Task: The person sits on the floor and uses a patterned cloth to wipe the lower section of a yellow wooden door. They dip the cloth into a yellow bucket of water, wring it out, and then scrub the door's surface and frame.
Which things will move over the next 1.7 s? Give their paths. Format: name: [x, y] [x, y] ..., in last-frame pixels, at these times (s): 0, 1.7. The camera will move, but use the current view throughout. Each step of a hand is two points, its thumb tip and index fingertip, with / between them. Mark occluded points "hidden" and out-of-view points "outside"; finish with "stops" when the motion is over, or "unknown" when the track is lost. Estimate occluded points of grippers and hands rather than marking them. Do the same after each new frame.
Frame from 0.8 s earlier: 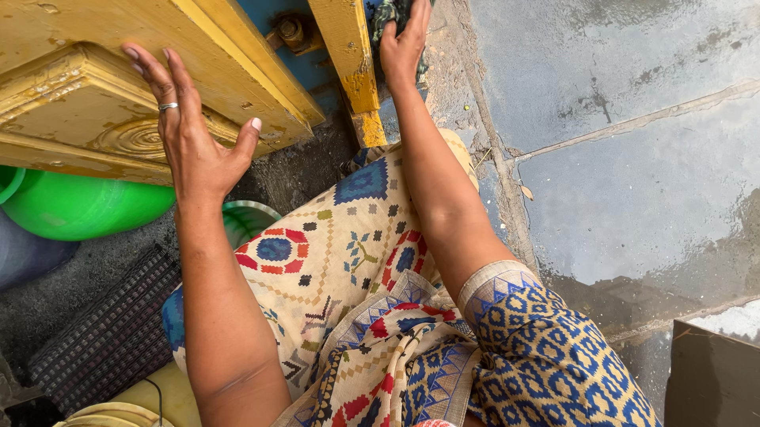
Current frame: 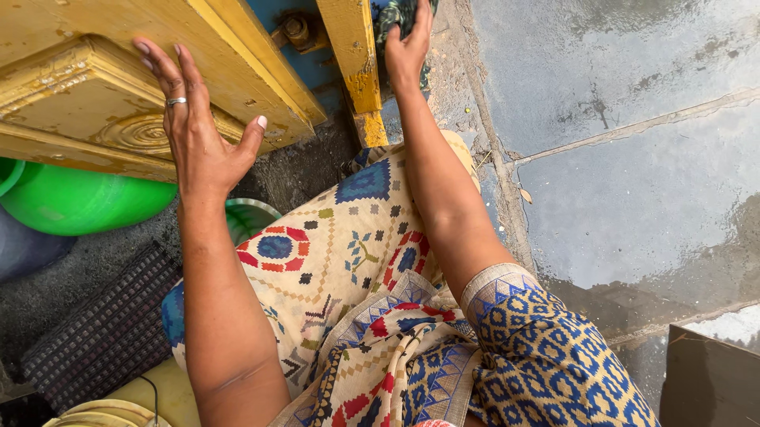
right hand: [398, 34]/outside [400, 3]/outside

